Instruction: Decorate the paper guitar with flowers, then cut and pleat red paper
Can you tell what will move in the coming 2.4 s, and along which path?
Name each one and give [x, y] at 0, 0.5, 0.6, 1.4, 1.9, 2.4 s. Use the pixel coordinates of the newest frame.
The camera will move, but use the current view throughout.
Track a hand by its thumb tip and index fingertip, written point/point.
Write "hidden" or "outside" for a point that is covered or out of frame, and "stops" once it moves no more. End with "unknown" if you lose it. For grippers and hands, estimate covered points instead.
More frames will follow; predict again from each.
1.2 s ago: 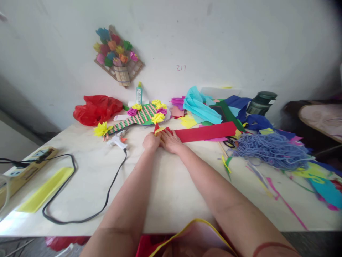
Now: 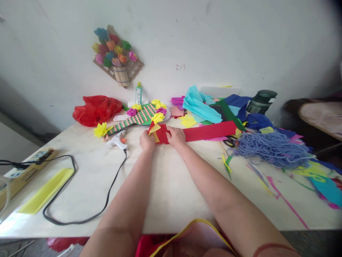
right hand: [167, 133]/[167, 127] [167, 137]/[167, 135] [169, 137]/[168, 135] [166, 137]/[165, 132] [167, 136]/[167, 135] [173, 129]/[171, 130]

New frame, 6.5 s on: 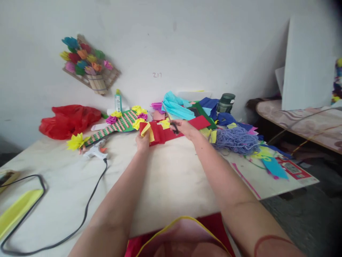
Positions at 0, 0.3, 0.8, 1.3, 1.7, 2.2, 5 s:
folded yellow paper piece: [148, 131] [142, 133] [136, 132] [131, 132] [132, 132] stops
black-handled scissors: [174, 126] [157, 134] [152, 138] [158, 144] [150, 144] [147, 143] [146, 143]
left hand: [149, 130]/[147, 129] [142, 133]/[140, 131] [135, 132]/[134, 131] [130, 132]/[129, 131] [130, 132]/[130, 131] stops
right hand: [170, 126]/[169, 122] [154, 130]/[153, 132] [148, 136]/[149, 139] [158, 143]/[158, 149] [149, 142]/[149, 149] [144, 142]/[147, 147] [141, 143]/[148, 147]

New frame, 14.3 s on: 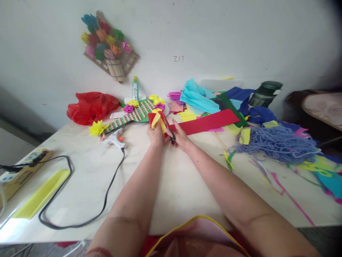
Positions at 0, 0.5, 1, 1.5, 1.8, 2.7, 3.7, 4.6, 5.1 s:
right hand: [165, 129]/[171, 121] [167, 128]/[168, 133] [169, 125]/[170, 132] stops

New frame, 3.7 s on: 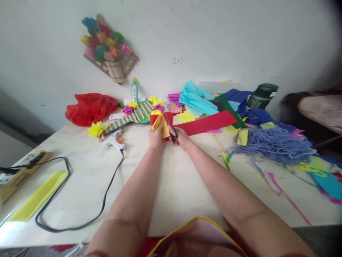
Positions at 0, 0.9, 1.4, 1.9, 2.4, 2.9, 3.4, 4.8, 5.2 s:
left hand: [163, 124]/[163, 125] [163, 124]/[163, 125] [164, 124]/[163, 126] [163, 124]/[162, 125] [164, 124]/[164, 125] [165, 124]/[163, 125] [165, 124]/[163, 124] [162, 123]/[160, 121] [161, 122]/[157, 120]
right hand: [168, 127]/[170, 133] [168, 126]/[170, 133] [168, 127]/[171, 133] [167, 128]/[170, 132] [169, 127]/[171, 133] [169, 127]/[172, 131] [169, 126]/[172, 131] [170, 126]/[174, 127] [176, 133]/[178, 130]

